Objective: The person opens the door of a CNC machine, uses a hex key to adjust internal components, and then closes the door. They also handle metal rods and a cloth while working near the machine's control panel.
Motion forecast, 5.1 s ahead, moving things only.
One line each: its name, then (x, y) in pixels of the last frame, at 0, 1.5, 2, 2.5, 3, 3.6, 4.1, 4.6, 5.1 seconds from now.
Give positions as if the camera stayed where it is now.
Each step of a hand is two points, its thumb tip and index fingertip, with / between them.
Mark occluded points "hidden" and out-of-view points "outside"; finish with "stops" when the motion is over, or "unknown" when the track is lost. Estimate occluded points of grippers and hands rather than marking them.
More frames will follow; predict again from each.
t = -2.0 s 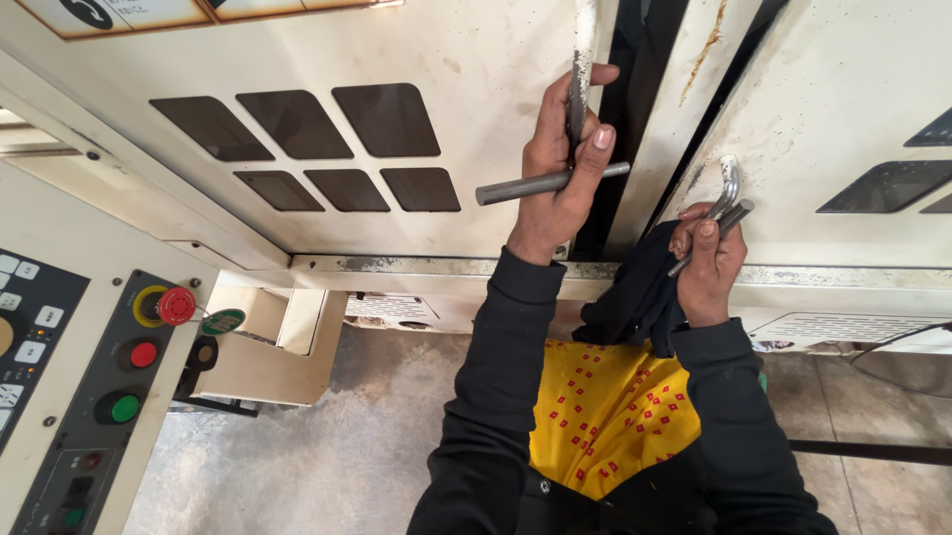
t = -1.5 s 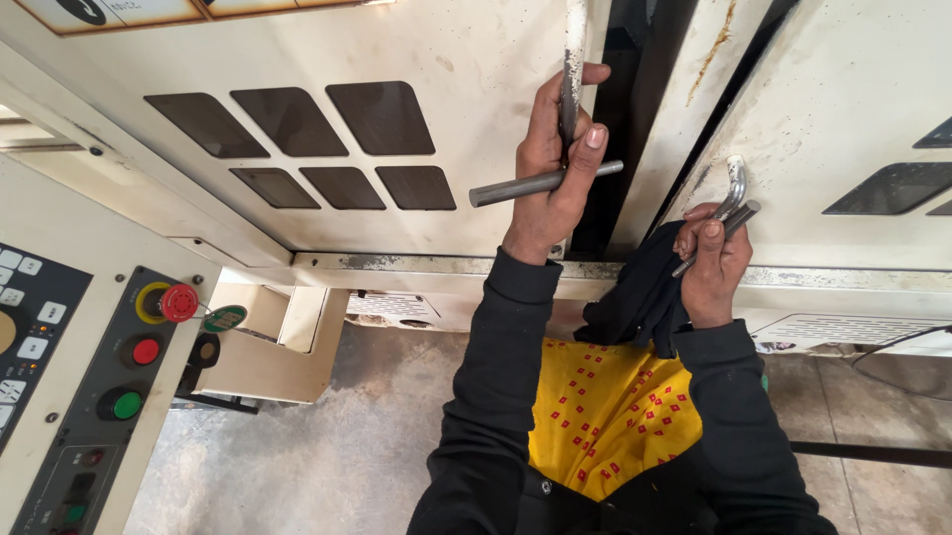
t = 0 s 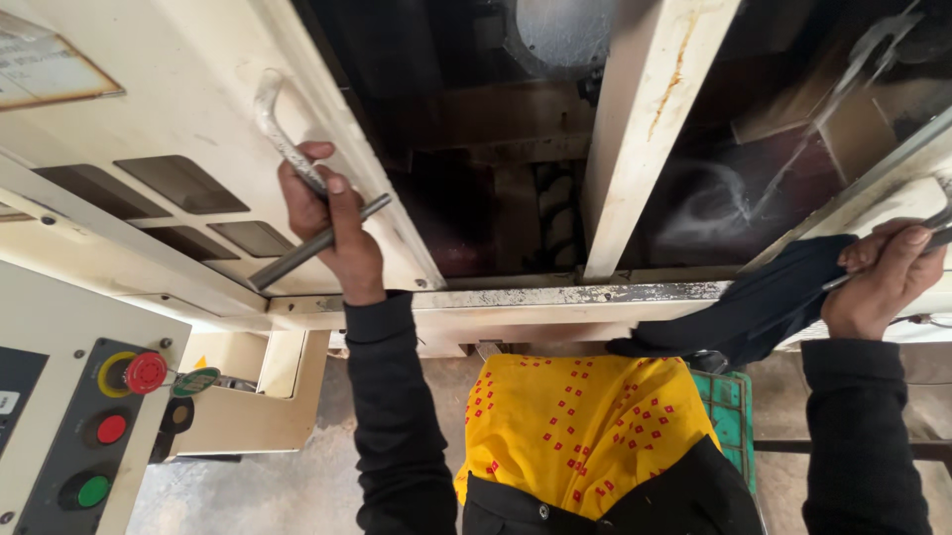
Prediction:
cream sliding door with windows and warning label: (208, 156) (190, 139) (205, 163) (201, 160) stops
cream sliding door with windows: (907, 186) (841, 120) (800, 171) (790, 169) (796, 158) (812, 153) (813, 153) (796, 156) (792, 157)
plain steel rod: (320, 241) (319, 229) (300, 247) stops
steel rod with narrow machined tip: (890, 259) (681, 252) (705, 264) (704, 266) (699, 267) (692, 268) (687, 271) (691, 266) (693, 264)
dark navy cloth: (751, 312) (621, 303) (630, 309) stops
left hand: (334, 171)/(327, 152) (342, 166)/(327, 134) (323, 179)/(304, 152) (327, 181)/(308, 156) (330, 179)/(313, 151) (326, 181)/(306, 151) stops
right hand: (919, 240)/(874, 251) (675, 231)/(658, 234) (697, 249)/(681, 247) (697, 252)/(681, 249) (692, 251)/(677, 248) (684, 253)/(668, 249) stops

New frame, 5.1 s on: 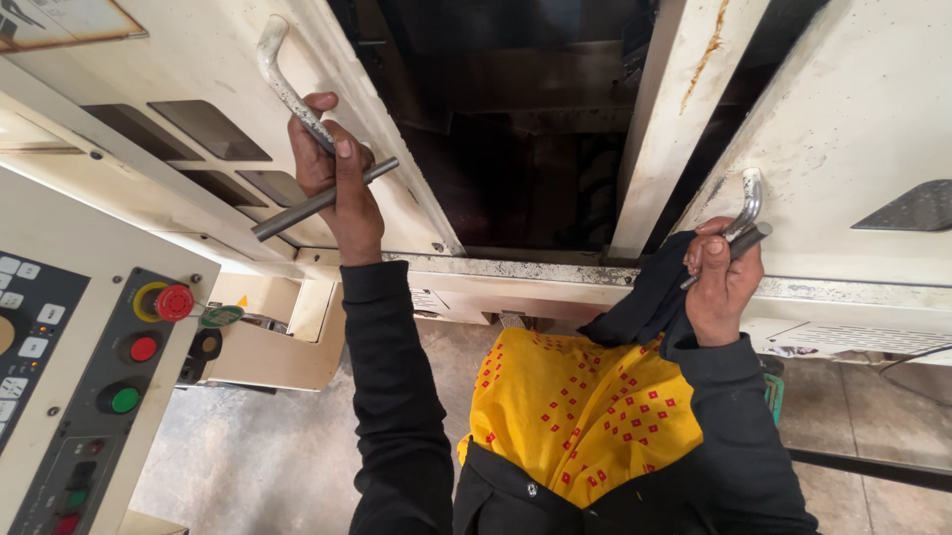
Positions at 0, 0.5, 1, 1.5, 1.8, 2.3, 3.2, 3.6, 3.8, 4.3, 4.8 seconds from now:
cream sliding door with windows and warning label: (228, 104) (230, 107) (234, 113) (241, 124) (240, 121) (270, 159) (253, 143) (275, 151) (250, 122) (248, 126) (225, 117)
cream sliding door with windows: (860, 146) (833, 150) (825, 152) (824, 152) (829, 153) (791, 161) (800, 172) (754, 223) (755, 207) (782, 191) (797, 196)
plain steel rod: (326, 198) (332, 196) (335, 196) (335, 193) (333, 192) (333, 189) (315, 209) (348, 217) (349, 219) (334, 223) (318, 229)
steel rod with narrow machined tip: (727, 256) (733, 254) (737, 255) (740, 253) (740, 253) (749, 251) (725, 265) (751, 290) (750, 285) (740, 275) (720, 284)
dark navy cloth: (646, 297) (650, 298) (652, 296) (659, 296) (659, 296) (658, 299) (654, 294) (678, 305) (664, 302) (648, 297) (640, 299)
left hand: (346, 136)/(329, 99) (351, 131)/(335, 95) (353, 130)/(336, 93) (355, 130)/(339, 97) (354, 129)/(336, 95) (355, 131)/(353, 124) (349, 149)/(330, 121) (378, 157)/(364, 134) (379, 156)/(368, 124) (360, 158)/(338, 123) (339, 168)/(315, 133)
right hand: (717, 238)/(705, 232) (725, 237)/(713, 229) (728, 236)/(714, 234) (732, 235)/(718, 232) (731, 234)/(716, 232) (743, 233)/(726, 234) (722, 250)/(708, 249) (781, 267)/(753, 273) (764, 271)/(743, 280) (736, 266)/(722, 262) (709, 274)/(701, 264)

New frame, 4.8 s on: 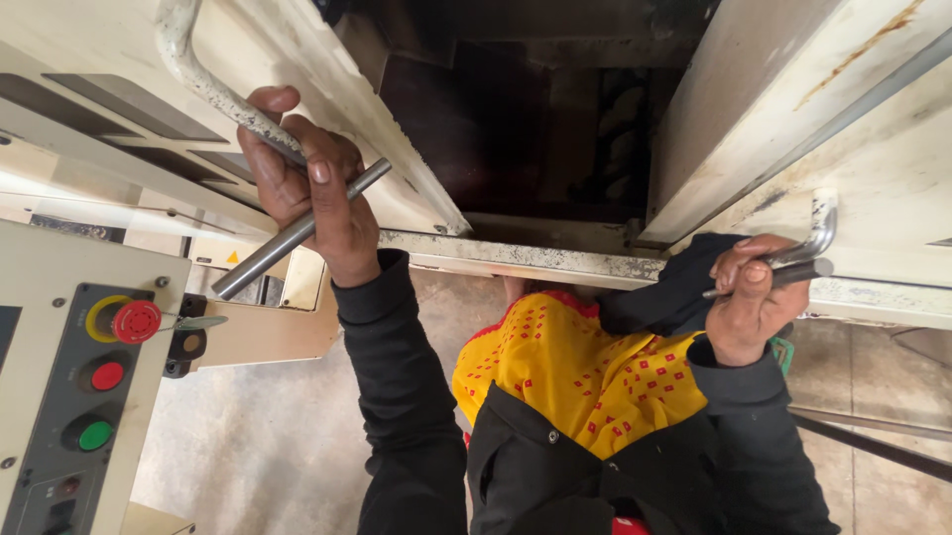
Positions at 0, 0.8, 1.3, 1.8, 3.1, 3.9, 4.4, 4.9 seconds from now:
cream sliding door with windows and warning label: (164, 89) (167, 90) (167, 89) (167, 89) (321, 177) (298, 178) (302, 183) (160, 164)
cream sliding door with windows: (885, 186) (895, 179) (893, 175) (891, 176) (798, 207) (812, 208) (821, 204) (827, 196)
plain steel rod: (302, 227) (302, 229) (305, 230) (307, 227) (186, 211) (193, 202) (205, 201) (220, 197)
steel rod with narrow machined tip: (769, 281) (765, 282) (768, 282) (766, 279) (796, 281) (809, 276) stops
left hand: (322, 154)/(288, 100) (323, 157)/(288, 102) (324, 158)/(289, 103) (326, 154)/(292, 97) (250, 141)/(236, 141) (195, 139)/(209, 157) (205, 132)/(202, 123) (216, 126)/(184, 96)
right hand: (760, 271)/(747, 253) (756, 271)/(742, 252) (759, 270)/(747, 252) (757, 267)/(742, 253) (804, 274)/(790, 249) (805, 270)/(798, 246) (807, 264)/(793, 248) (806, 260)/(793, 243)

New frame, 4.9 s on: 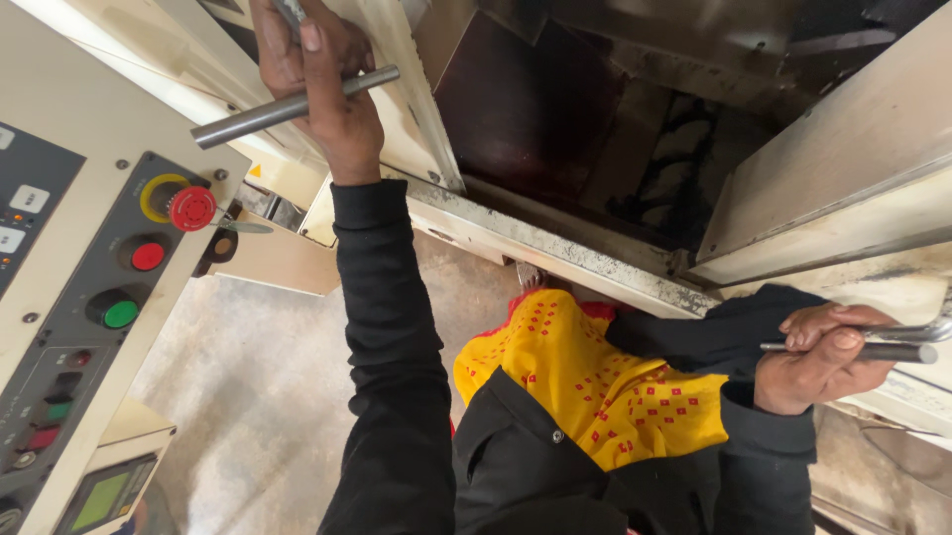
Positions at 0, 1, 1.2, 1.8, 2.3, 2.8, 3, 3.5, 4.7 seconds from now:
cream sliding door with windows and warning label: (245, 52) (249, 27) (247, 20) outside outside outside outside outside outside
cream sliding door with windows: (892, 282) (897, 278) (903, 278) (918, 273) (921, 265) (928, 260) (931, 262) (933, 260) hidden
plain steel rod: (295, 106) (305, 104) (303, 106) (307, 105) (307, 104) (306, 103) (306, 104) (306, 104) (233, 60)
steel rod with narrow machined tip: (849, 351) (849, 346) (846, 345) (843, 341) (839, 339) (835, 338) (835, 339) (835, 337) hidden
left hand: (314, 30)/outside (325, 29)/outside (322, 27)/outside (321, 29)/outside (322, 26)/outside (323, 26)/outside (320, 25)/outside (320, 25)/outside outside
right hand: (852, 339)/(838, 318) (853, 333)/(833, 314) (849, 335)/(829, 314) (849, 331)/(824, 312) (844, 325)/(824, 307) stops

